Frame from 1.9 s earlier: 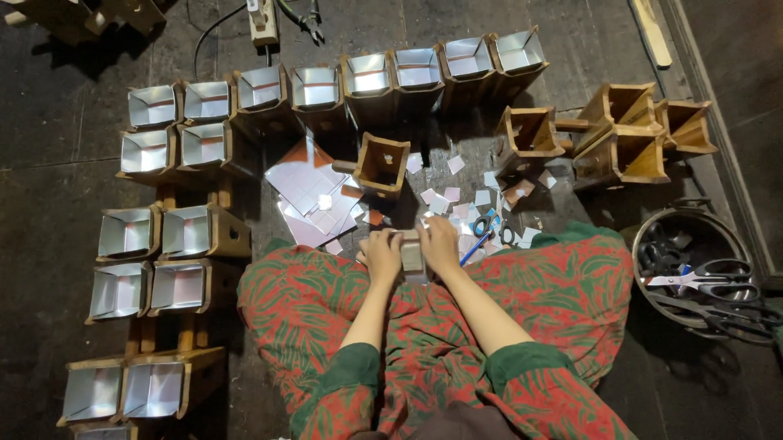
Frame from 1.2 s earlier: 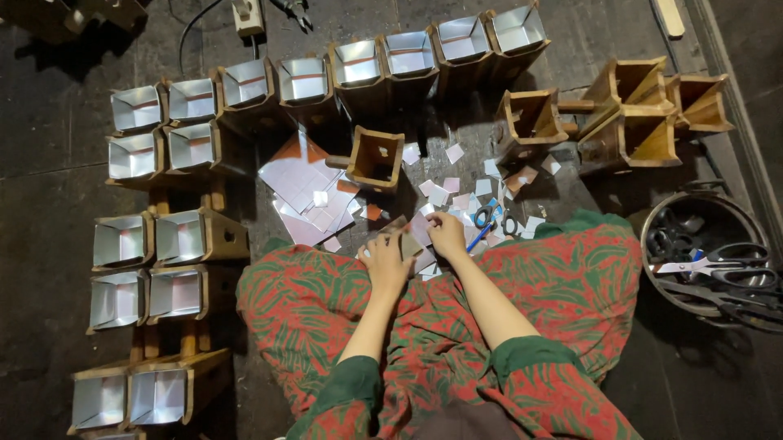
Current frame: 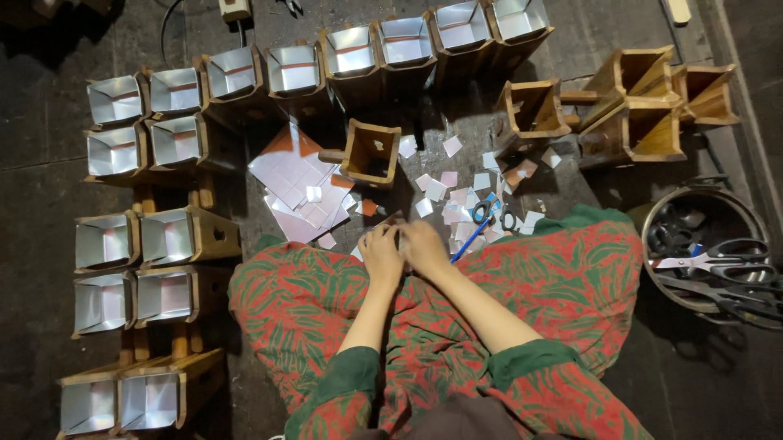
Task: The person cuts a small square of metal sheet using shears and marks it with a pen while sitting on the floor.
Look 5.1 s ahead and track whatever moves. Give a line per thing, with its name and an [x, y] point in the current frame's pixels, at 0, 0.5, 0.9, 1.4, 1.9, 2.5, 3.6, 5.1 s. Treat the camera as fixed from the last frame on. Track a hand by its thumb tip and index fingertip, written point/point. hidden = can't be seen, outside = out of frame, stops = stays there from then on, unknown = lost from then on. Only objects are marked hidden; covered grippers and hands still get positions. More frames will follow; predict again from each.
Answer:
small square wooden block: [406, 239] [408, 238] [400, 225] [397, 229] [406, 235] [415, 225] [406, 247] [411, 247]
left hand: [404, 250]/[395, 230] [399, 239]/[392, 227] [371, 225]/[372, 222] [389, 248]/[364, 229] [408, 251]/[396, 224] [409, 250]/[400, 227] [414, 258]/[398, 236] [411, 257]/[399, 232]
right hand: [409, 241]/[398, 228] [427, 229]/[430, 218] [430, 226]/[441, 218] [428, 221]/[429, 208] [428, 221]/[426, 211] [427, 222]/[422, 215] [428, 225]/[424, 219] [427, 225]/[422, 221]

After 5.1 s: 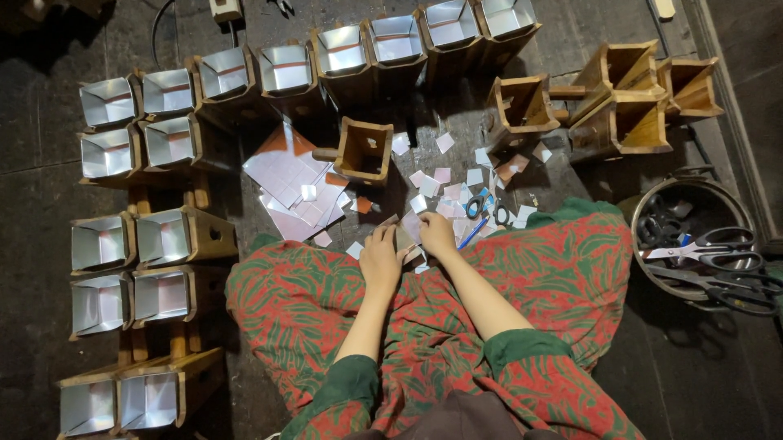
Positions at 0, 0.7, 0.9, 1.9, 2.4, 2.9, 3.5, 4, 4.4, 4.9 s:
folded metal tray liner: [410, 240] [404, 235] [402, 232] [370, 161] [358, 151] [346, 154] [351, 147] [352, 147] [356, 149] [356, 153]
small square wooden block: [405, 244] [403, 238] [401, 237] [390, 230] stops
left hand: [405, 254]/[393, 230] [404, 254]/[394, 229] [403, 250]/[390, 225] [383, 237]/[373, 229] stops
right hand: [421, 222]/[416, 219] [417, 220]/[416, 215] [415, 227]/[412, 225] [402, 161]/[409, 162] [379, 157]/[385, 155] [330, 184]/[352, 123] [341, 180]/[367, 139] [335, 176]/[368, 127] [342, 180]/[375, 128] [348, 194]/[366, 132]

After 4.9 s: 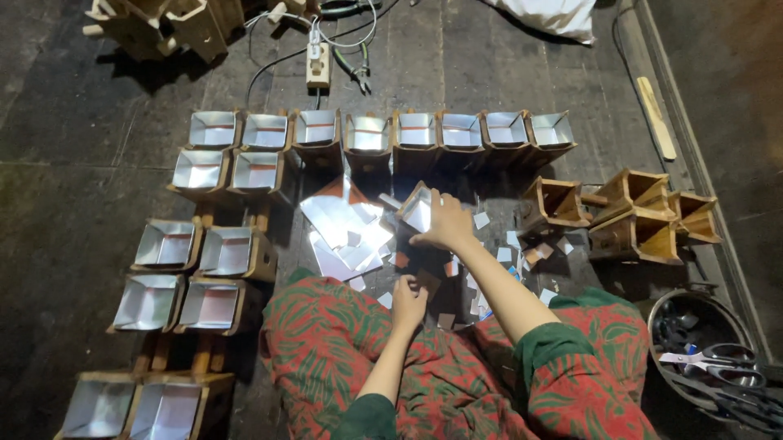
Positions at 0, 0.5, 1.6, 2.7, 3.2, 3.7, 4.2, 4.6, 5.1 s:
folded metal tray liner: [420, 210] [448, 282] outside outside outside outside hidden hidden hidden
wooden holder with handle: [420, 218] [448, 283] outside outside outside outside hidden hidden hidden
wooden holder with handle: [553, 207] [553, 207] [553, 207] [550, 204] [528, 219] [443, 243] [440, 259] stops
small square wooden block: [427, 285] hidden [413, 292] stops
blue pencil: [500, 311] [500, 311] [500, 311] [500, 311] [500, 311] [500, 311] [500, 311] [500, 311] [484, 294]
left hand: [422, 289]/[414, 280] [417, 349]/[378, 289] outside outside [344, 383]/[327, 377] [343, 383]/[327, 376] [341, 329]/[336, 316] [343, 235]/[336, 226] [343, 234]/[311, 228]
right hand: [410, 243]/[434, 195] [468, 319]/[440, 255] [455, 357]/[443, 322] [558, 246]/[566, 213] [520, 247]/[525, 241] [420, 262]/[429, 257] [402, 277]/[424, 242] [499, 296]/[522, 287] [492, 285]/[509, 297]

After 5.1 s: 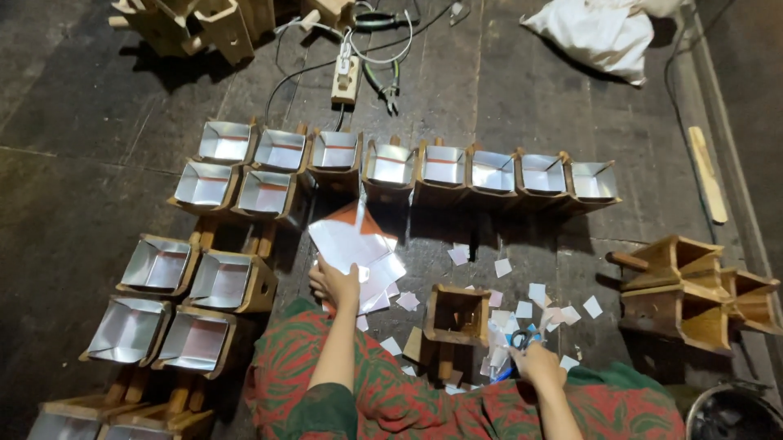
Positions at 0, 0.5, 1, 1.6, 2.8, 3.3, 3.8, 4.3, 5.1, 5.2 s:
flat square metal sheet: [350, 243] [353, 239] [364, 271] [444, 342] [464, 327] stops
blue pencil: [505, 370] [498, 382] [534, 392] hidden [531, 297] [529, 279] [526, 276] [524, 268] [485, 274] [485, 274]
left hand: [353, 266]/[321, 255] [341, 259]/[336, 260] [347, 300]/[340, 299] [404, 337]/[400, 335] [433, 322]/[423, 300] stops
right hand: [510, 346]/[528, 360] [507, 353]/[531, 353] [530, 339]/[537, 335] [527, 337]/[536, 338] [507, 314]/[518, 330] [509, 302]/[509, 301] [491, 296]/[495, 291] [491, 291]/[492, 294] [461, 296]/[459, 299] [461, 297]/[459, 299]

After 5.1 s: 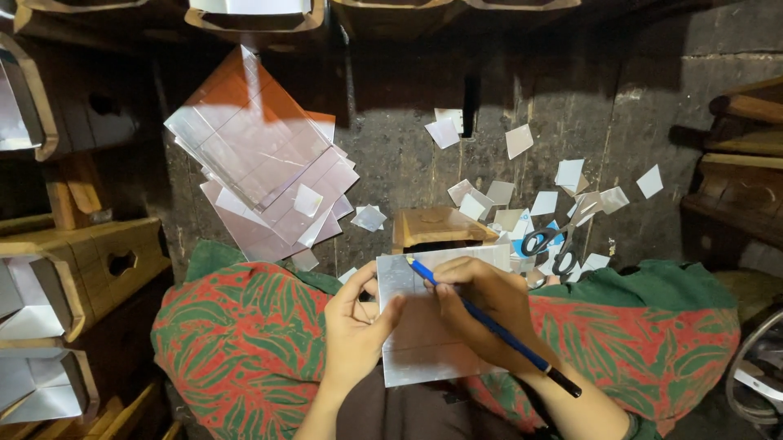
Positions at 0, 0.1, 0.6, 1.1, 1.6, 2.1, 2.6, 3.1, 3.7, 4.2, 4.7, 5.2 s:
wooden holder with handle: [440, 229] [440, 229] [440, 229] [440, 229] [440, 229] [440, 229] [440, 229] [402, 223] [409, 267] [421, 295] [434, 301] [442, 259]
flat square metal sheet: [445, 317] [446, 315] [445, 315] [445, 315] [446, 316] [443, 316] [444, 311] [434, 281] [511, 258] [522, 252] [506, 235] [433, 305]
blue pencil: [493, 325] [494, 325] [495, 319] [496, 319] [527, 336] [524, 351] [520, 348] [618, 313] [615, 309] [621, 307] [611, 293] [541, 258]
left hand: [401, 298]/[387, 261] [401, 297]/[386, 260] [402, 296]/[390, 259] [402, 297]/[388, 260] [403, 298]/[388, 261] [402, 297]/[389, 265] [398, 294]/[384, 260] [389, 285]/[358, 265] [390, 313]/[352, 294] [384, 315]/[379, 294] [394, 322]/[383, 302] [340, 312]/[378, 287]
right hand: [442, 285]/[439, 287] [441, 284]/[438, 286] [440, 282]/[437, 283] [440, 281]/[438, 281] [476, 282]/[452, 290] [475, 293]/[458, 311] [471, 286]/[460, 321] [588, 260]/[557, 251] [587, 274]/[561, 246] [610, 270]/[586, 242] [593, 247]/[573, 230] [483, 256]/[476, 256]

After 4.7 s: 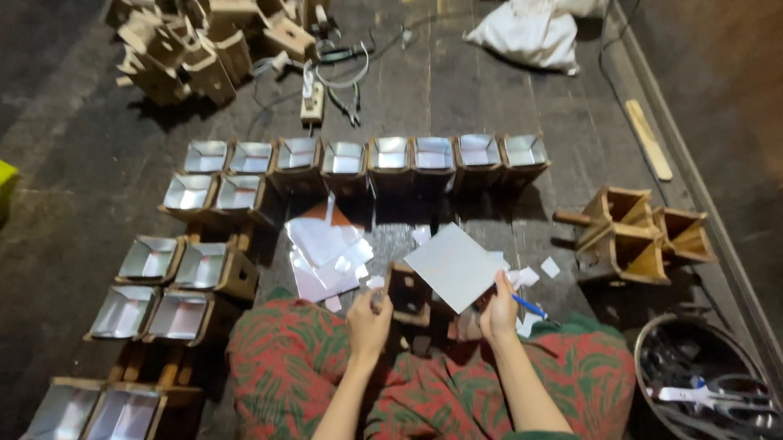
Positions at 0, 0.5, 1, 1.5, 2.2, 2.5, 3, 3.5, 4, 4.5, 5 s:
wooden holder with handle: [411, 297] [416, 271] stops
flat square metal sheet: [454, 266] [414, 317] [410, 314] [408, 317] [410, 310] [410, 316] [408, 307] [407, 306] [406, 307] [406, 314] [407, 316]
blue pencil: [526, 304] [487, 298] [498, 297] [550, 356] [488, 309] [461, 300] [462, 295] [459, 294] [462, 297] [464, 299] [457, 299]
left hand: [386, 298]/[381, 290] [356, 284]/[379, 292] [386, 298]/[379, 285] [385, 301]/[379, 288] [387, 296]/[383, 281] [387, 301]/[383, 287] [384, 293]/[385, 283] [385, 292]/[385, 280] [384, 292]/[383, 280] [382, 299]/[381, 282] [386, 303]/[381, 283]
right hand: [502, 268]/[491, 264] [450, 296]/[447, 302] [465, 289]/[463, 298] [549, 354]/[543, 333] [452, 277]/[444, 275] [430, 275]/[431, 271] [433, 271]/[433, 271] [432, 269]/[432, 271] [432, 273]/[432, 274] [431, 274]/[432, 275] [425, 269]/[428, 264]

